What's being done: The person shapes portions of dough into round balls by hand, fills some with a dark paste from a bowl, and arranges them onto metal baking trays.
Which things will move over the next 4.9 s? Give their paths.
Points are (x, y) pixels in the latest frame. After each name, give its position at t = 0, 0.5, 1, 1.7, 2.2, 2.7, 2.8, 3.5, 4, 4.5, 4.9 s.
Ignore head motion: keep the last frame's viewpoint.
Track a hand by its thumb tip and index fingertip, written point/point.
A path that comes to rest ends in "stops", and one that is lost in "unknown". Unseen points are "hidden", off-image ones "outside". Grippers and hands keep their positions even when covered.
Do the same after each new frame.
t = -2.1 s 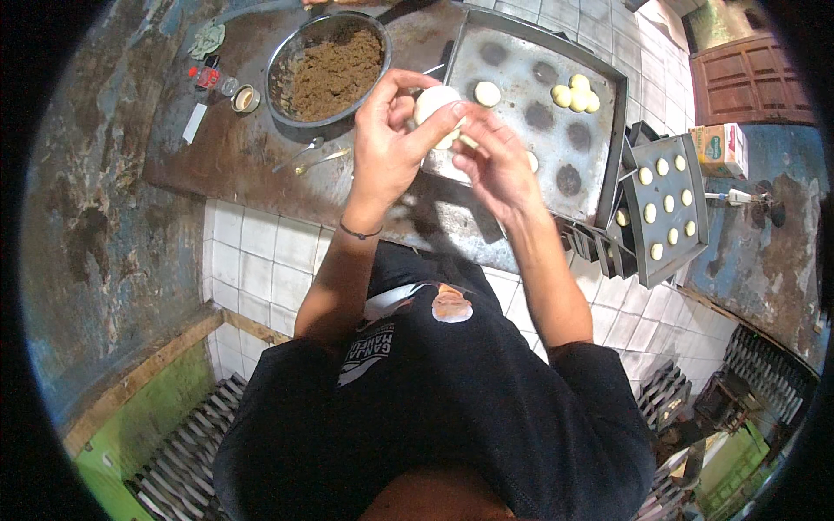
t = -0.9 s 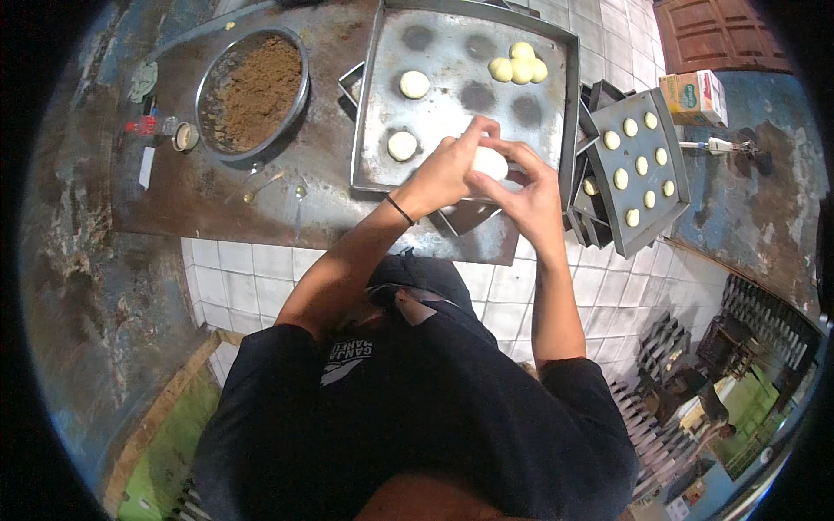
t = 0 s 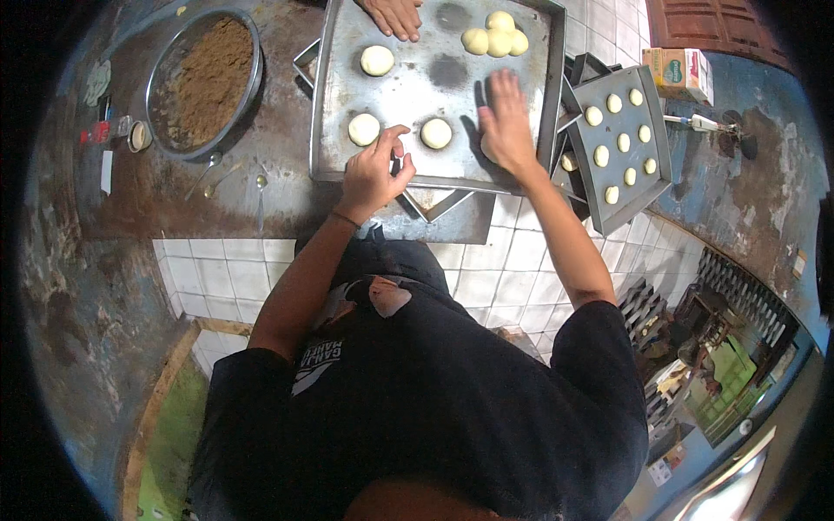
pale dough ball: (517, 43) (514, 37) (496, 50) (241, 130) (173, 187) (152, 197) (151, 190) (164, 167) (214, 192) (226, 224) (150, 334)
left hand: (406, 160)/(405, 130) (406, 156)/(404, 128) (399, 155)/(394, 135) (214, 99)/(256, 95) (200, 177)/(193, 164) (173, 190)/(170, 182) (172, 187)/(168, 179) (190, 170)/(186, 147) (244, 204)/(251, 148) (201, 198)/(227, 163) (176, 353)/(148, 318)
right hand: (481, 110)/(498, 75) (498, 65)/(500, 39) (493, 52)/(493, 48) (262, 80)/(267, 93) (216, 110)/(228, 89) (244, 84)/(246, 74) (231, 87)/(236, 75) (170, 191)/(136, 163) (236, 185)/(234, 145) (234, 215)/(235, 186) (173, 309)/(168, 271)

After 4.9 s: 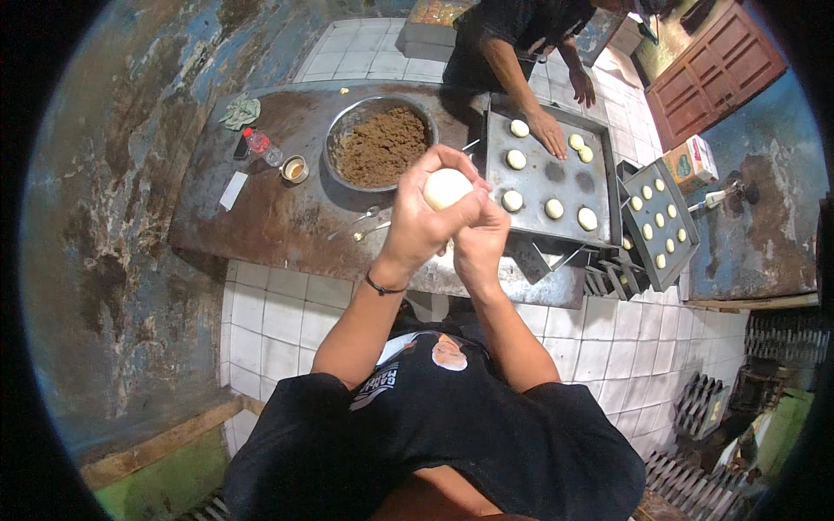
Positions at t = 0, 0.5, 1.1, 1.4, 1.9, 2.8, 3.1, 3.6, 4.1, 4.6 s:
pale dough ball: (447, 190) (453, 203) (572, 174) (565, 172) (554, 169) stops
pale dough ball: (585, 154) (585, 154) (585, 154) (585, 154) (583, 152) (393, 140) (349, 204) (296, 231) (344, 161) (433, 144)
left hand: (484, 196)/(470, 169) (490, 215)/(463, 151) (561, 192)/(549, 143) (517, 215)/(508, 187) (504, 222)/(500, 206) (369, 134)/(382, 132) (370, 199)/(365, 195) (310, 235)/(308, 231) (360, 167)/(351, 158) (448, 167)/(444, 147)
right hand: (450, 201)/(445, 185) (473, 222)/(464, 215) (567, 182)/(571, 171) (539, 181)/(548, 161) (578, 161)/(581, 146) (403, 130)/(401, 137) (350, 167)/(361, 167) (361, 179)/(365, 179) (357, 149)/(346, 139) (441, 150)/(426, 112)

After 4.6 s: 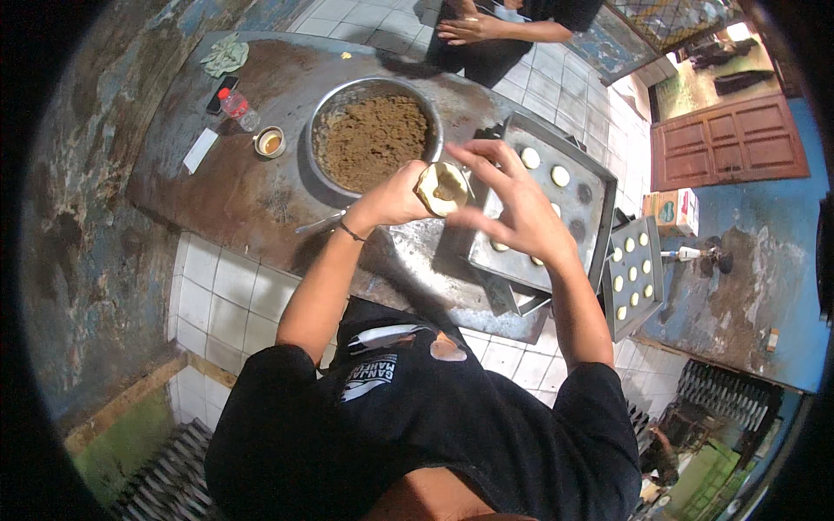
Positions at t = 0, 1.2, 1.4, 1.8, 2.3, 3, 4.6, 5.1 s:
pale dough ball: (444, 189) (557, 226) (558, 216) (573, 226) (546, 233) hidden (648, 279) (648, 279)
left hand: (453, 216)/(454, 187) (598, 218)/(589, 207) (604, 220)/(600, 211) (636, 259)/(637, 240) (591, 253)/(603, 222) (514, 236)/(510, 188) unknown
right hand: (457, 214)/(452, 160) (597, 221)/(580, 220) (596, 224)/(587, 218) (602, 245)/(600, 232) (590, 277)/(588, 263) (553, 224)/(574, 209) (492, 458)/(484, 414) (498, 457)/(493, 423)

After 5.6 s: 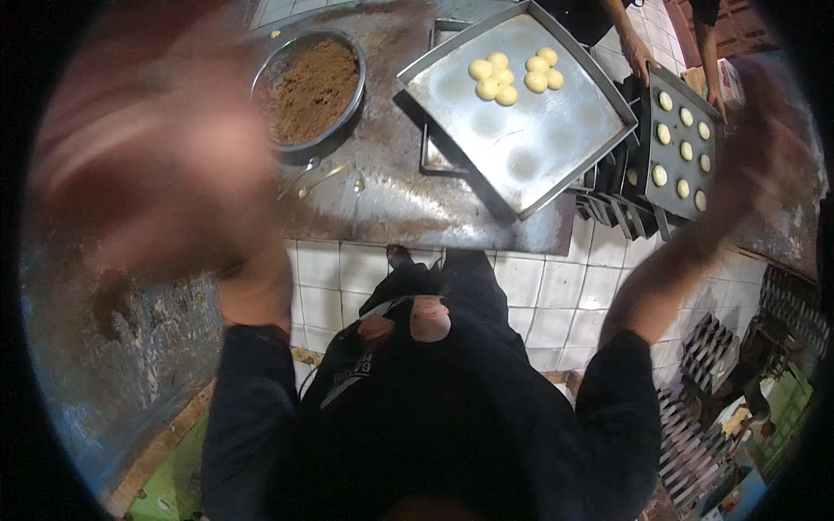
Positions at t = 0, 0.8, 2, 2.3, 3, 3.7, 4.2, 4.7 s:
pale dough ball: (506, 95) (495, 88) (274, 155) (261, 192) (236, 215) (271, 167) (351, 134) (401, 111)
right hand: (661, 73)/(650, 38) (507, 105)/(503, 92) (252, 143)/(261, 140) (264, 119)/(275, 100) (287, 96)/(289, 94) (291, 127)/(291, 121) (352, 155)/(309, 95) (423, 121)/(407, 75)

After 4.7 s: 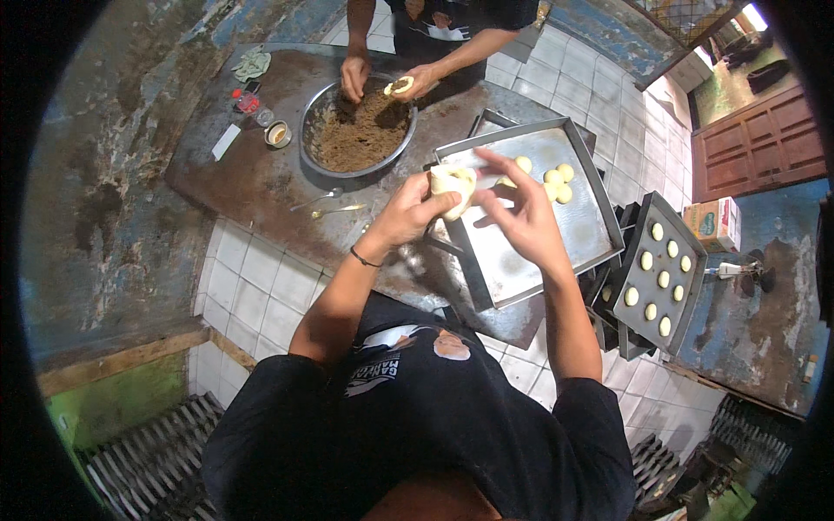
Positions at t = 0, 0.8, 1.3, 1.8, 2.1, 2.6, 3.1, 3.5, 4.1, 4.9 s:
pale dough ball: (451, 188) (505, 201) (538, 235) (515, 228) (530, 214) (518, 209) (533, 215) (547, 247) (507, 219) (496, 219)
left hand: (463, 201)/(468, 190) (537, 214)/(540, 184) (559, 255)/(564, 194) (524, 249)/(526, 199) (522, 247)/(521, 185) (524, 215)/(521, 198) (559, 223)/(561, 204) (571, 260)/(576, 208) (504, 238)/(503, 194) (400, 257)/(384, 225)
right hand: (466, 202)/(469, 164) (511, 208)/(515, 182) (523, 231)/(520, 213) (509, 244)/(516, 208) (529, 222)/(532, 202) (532, 223)/(540, 199) (528, 219)/(530, 204) (543, 243)/(538, 231) (503, 229)/(506, 214) (473, 223)/(476, 199)

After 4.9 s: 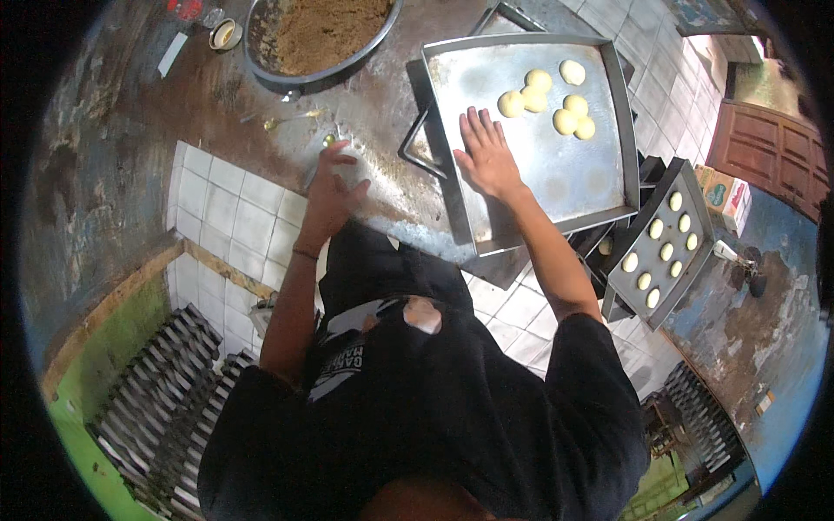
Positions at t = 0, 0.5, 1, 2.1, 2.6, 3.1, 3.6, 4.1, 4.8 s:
pale dough ball: (511, 104) (507, 104) (302, 86) (206, 118) (230, 85) (264, 126) (384, 175) (490, 179) (534, 209)
left hand: (364, 185)/(344, 144) (403, 145)/(388, 110) (290, 49)/(328, 78) (230, 121)/(240, 110) (264, 92)/(263, 71) (313, 154)/(323, 107) (394, 143)/(419, 136) (526, 184)/(523, 153) (528, 216)/(547, 168)
right hand: (463, 142)/(470, 112) (507, 109)/(510, 100) (329, 71)/(340, 66) (321, 59)/(320, 57) (256, 95)/(224, 80) (291, 142)/(297, 99) (374, 191)/(386, 124) (475, 180)/(487, 149) (521, 216)/(533, 188)

